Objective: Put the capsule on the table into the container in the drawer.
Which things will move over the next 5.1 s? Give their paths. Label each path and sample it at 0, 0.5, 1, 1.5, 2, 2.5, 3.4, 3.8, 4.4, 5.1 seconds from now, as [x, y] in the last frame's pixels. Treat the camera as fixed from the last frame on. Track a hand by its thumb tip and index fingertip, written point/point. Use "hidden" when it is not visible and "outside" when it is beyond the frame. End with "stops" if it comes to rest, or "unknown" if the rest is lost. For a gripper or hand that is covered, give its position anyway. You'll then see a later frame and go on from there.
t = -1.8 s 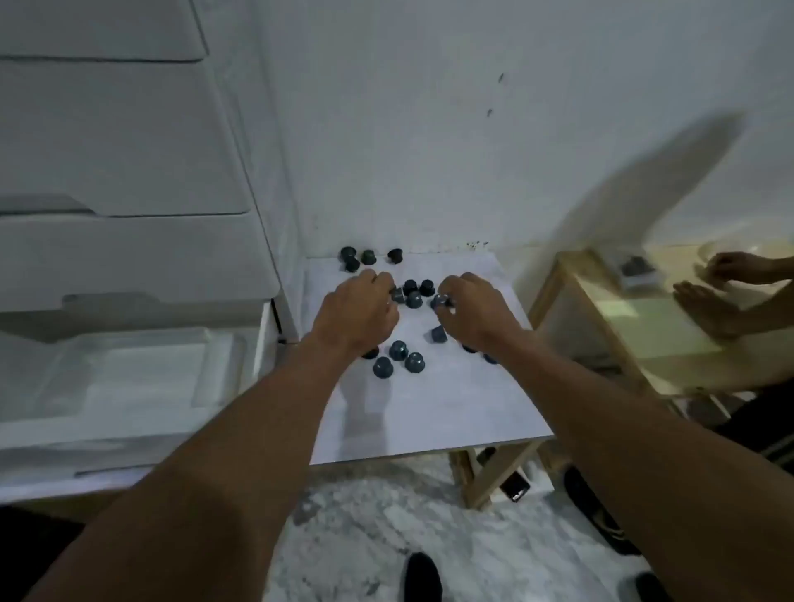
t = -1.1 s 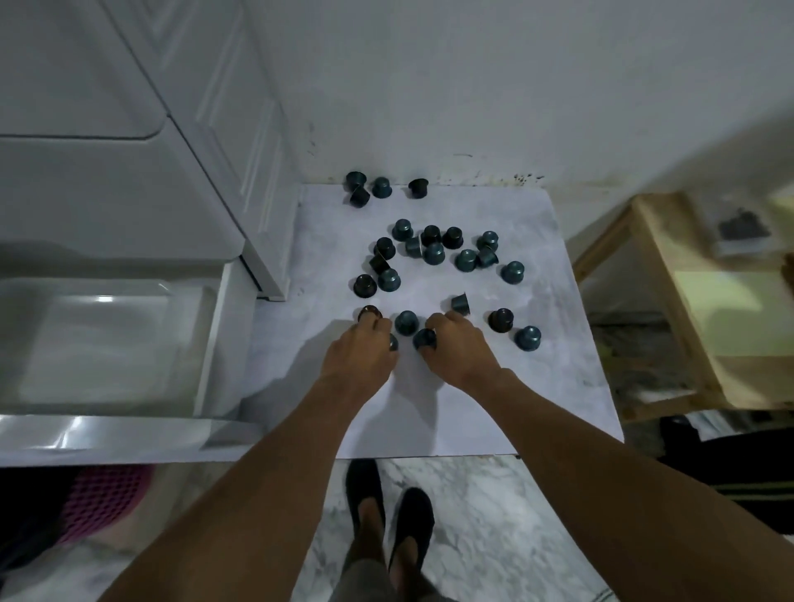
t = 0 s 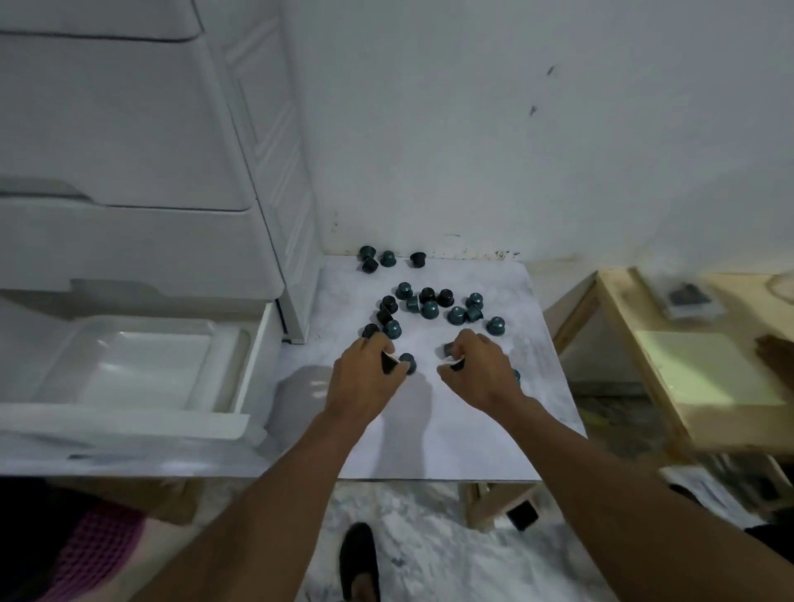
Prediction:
dark teal capsule with white lid: [388, 362] [332, 376] [70, 386] [16, 356] [66, 362] [76, 375] [62, 407] stops
dark teal capsule with white lid: [455, 364] [413, 364] [176, 362] [110, 349] [125, 361] [116, 374] [88, 404] stops
left hand: [403, 362]/[390, 351] [349, 384]/[335, 353] [105, 393]/[96, 353] [38, 366]/[50, 334] [74, 374]/[83, 358] [73, 397]/[96, 374] [71, 407]/[83, 396] [65, 367]/[78, 355] [37, 352]/[44, 322] [324, 390]/[329, 365]
right hand: [445, 368]/[457, 359] [405, 375]/[405, 348] [188, 376]/[182, 355] [115, 365]/[115, 338] [121, 375]/[126, 354] [111, 384]/[119, 371] [93, 403]/[98, 397] [112, 366]/[132, 357] [137, 356]/[173, 328] [407, 415]/[431, 389]

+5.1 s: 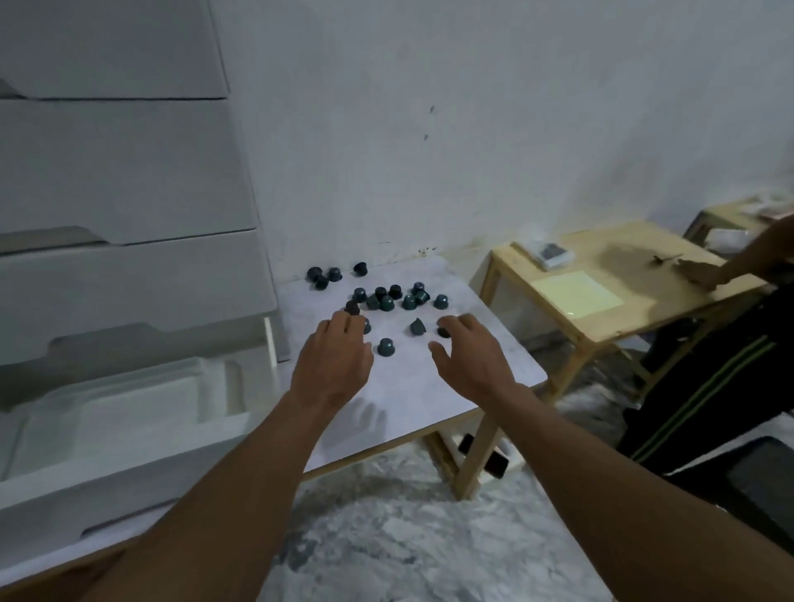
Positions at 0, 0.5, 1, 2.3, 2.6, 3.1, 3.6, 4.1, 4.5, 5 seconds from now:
dark capsule with blue lid: [361, 350] [361, 350] [365, 351] [319, 322] [245, 359] [119, 406] [120, 412] [138, 429] [144, 440] [139, 462]
dark teal capsule with white lid: [386, 348] [386, 348] [384, 347] [374, 293] [307, 329] [196, 372] [168, 394] [176, 410] [176, 419] [166, 449]
left hand: [365, 347]/[360, 329] [366, 341]/[359, 330] [366, 344]/[363, 336] [338, 332]/[315, 315] [266, 365]/[231, 341] [128, 418]/[100, 384] [118, 419]/[118, 397] [135, 444]/[143, 416] [136, 435]/[149, 424] [132, 458]/[147, 446]
right hand: [431, 342]/[439, 324] [405, 334]/[405, 320] [383, 342]/[379, 335] [373, 303]/[366, 278] [308, 343]/[299, 313] [194, 391]/[185, 358] [165, 403]/[157, 385] [167, 424]/[166, 401] [173, 417]/[168, 415] [164, 450]/[162, 444]

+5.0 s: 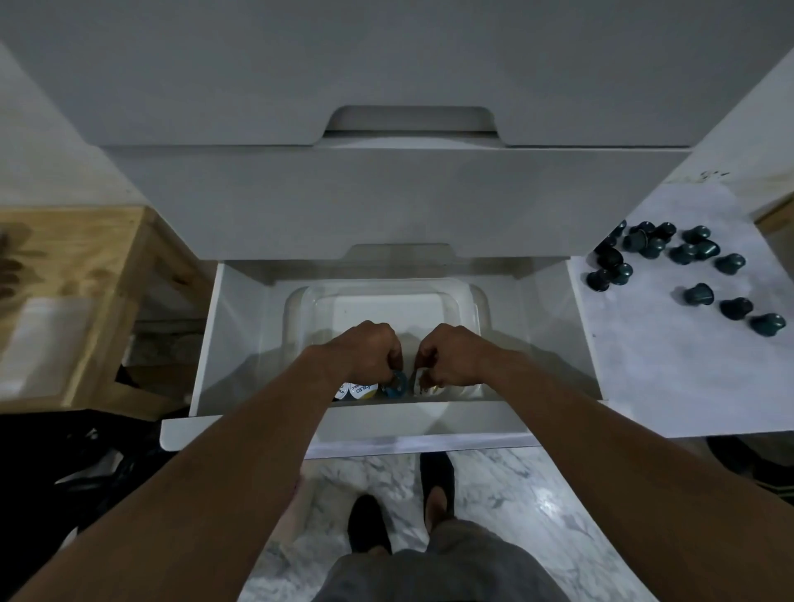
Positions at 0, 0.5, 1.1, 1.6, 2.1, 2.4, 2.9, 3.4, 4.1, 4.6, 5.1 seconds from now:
dark capsule with blue lid: [736, 308] [736, 308] [736, 308] [736, 308] [736, 308] [740, 306] [747, 303] outside [699, 367] [521, 361] [421, 323]
teal capsule with blue lid: [767, 324] [767, 324] [767, 324] [767, 324] [767, 325] [749, 324] [771, 314] outside [716, 328] [587, 328] [456, 311]
left hand: [392, 381]/[400, 369] [416, 326]/[411, 309] [689, 311]/[692, 295] outside [768, 306]/[769, 298] [751, 304]/[746, 301] [755, 304]/[753, 293] outside/[793, 320] [711, 382]/[684, 354] [529, 374]/[505, 335] [430, 333]/[414, 300]
right hand: [424, 384]/[417, 374] [454, 323]/[454, 319] [776, 356]/[776, 335] outside outside [773, 314]/[765, 313] outside/[780, 293] outside [728, 352]/[730, 323] [594, 350]/[585, 321] [459, 330]/[443, 298]

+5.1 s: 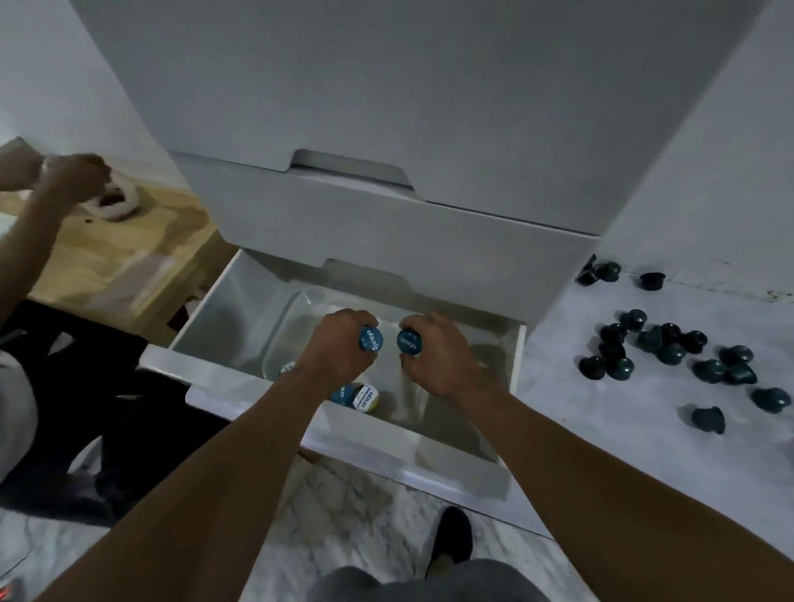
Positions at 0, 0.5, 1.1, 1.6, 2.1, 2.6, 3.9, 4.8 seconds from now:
dark capsule with blue lid: [370, 339] [378, 344] [387, 371] [380, 398] stops
teal capsule with blue lid: [409, 341] [407, 361] [405, 371] [400, 400] [396, 409] stops
left hand: [375, 350]/[373, 319] [371, 360]/[386, 333] [382, 364]/[396, 356] [373, 384]/[391, 383] [361, 397]/[383, 385] [377, 361]/[391, 343] [685, 507]/[694, 481] [608, 380]/[623, 370]
right hand: [404, 358]/[402, 326] [399, 364]/[402, 341] [407, 366]/[406, 358] [403, 395]/[400, 384] [396, 404]/[400, 389] [410, 363]/[421, 357] outside [699, 416]/[705, 391]

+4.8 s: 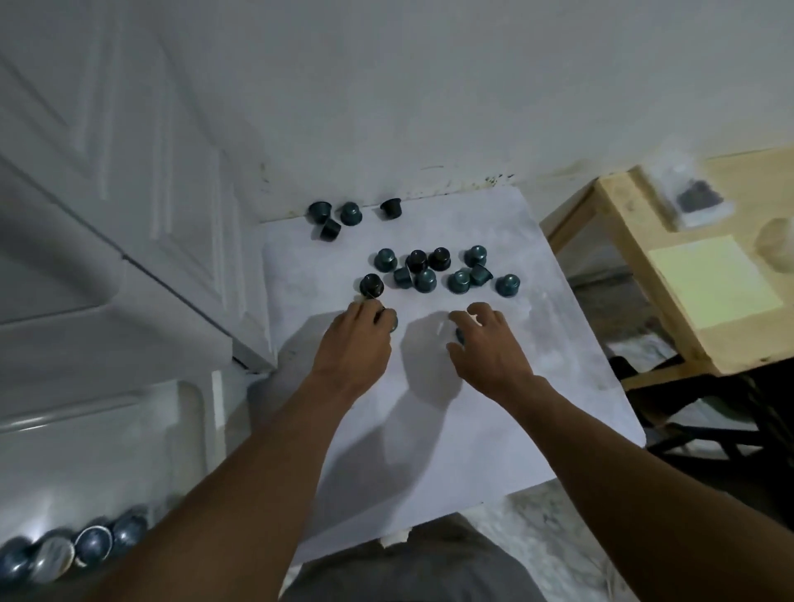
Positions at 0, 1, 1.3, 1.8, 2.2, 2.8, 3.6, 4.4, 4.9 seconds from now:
dark capsule with blue lid: hidden [397, 359] [410, 398] [396, 507] outside outside outside outside outside
teal capsule with blue lid: [460, 335] [461, 344] [472, 370] [475, 450] [398, 522] outside outside outside outside
left hand: [372, 345]/[381, 329] [400, 364]/[393, 348] [425, 393]/[405, 382] [418, 506]/[383, 463] outside/[271, 585] outside outside outside outside
right hand: [453, 342]/[454, 312] [453, 351]/[450, 330] [457, 387]/[460, 357] [453, 465]/[448, 410] [378, 538]/[356, 472] outside outside outside/[1, 475] outside

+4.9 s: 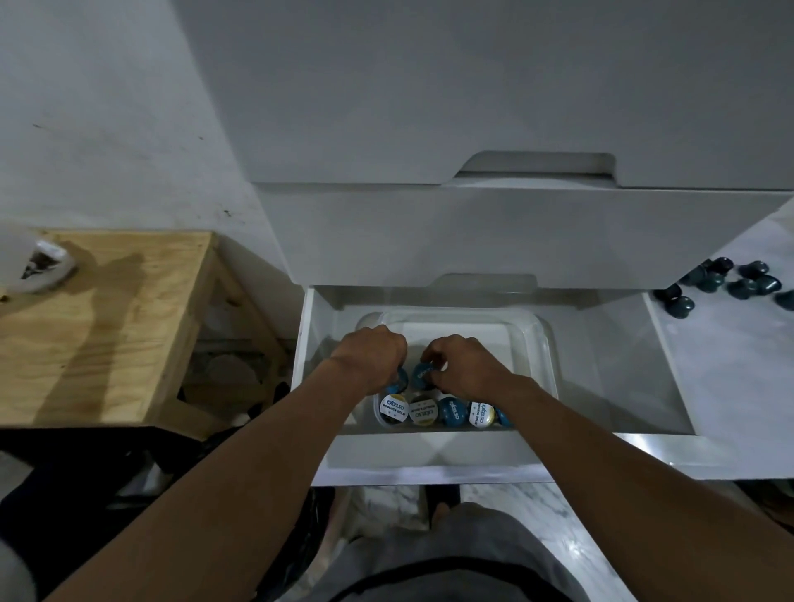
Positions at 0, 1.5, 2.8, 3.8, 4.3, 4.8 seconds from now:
dark capsule with blue lid: [667, 294] [667, 294] [667, 294] [660, 297] [723, 283] outside
teal capsule with blue lid: [680, 307] [680, 307] [680, 307] [700, 310] [765, 293] outside
left hand: [398, 370]/[398, 352] [572, 443]/[582, 408] [714, 291]/[717, 278] [673, 300]/[671, 278] [754, 295]/[743, 269] outside
right hand: [430, 374]/[425, 358] [766, 459]/[777, 419] [771, 321]/[767, 300] [714, 308]/[700, 291] [783, 307]/outside outside

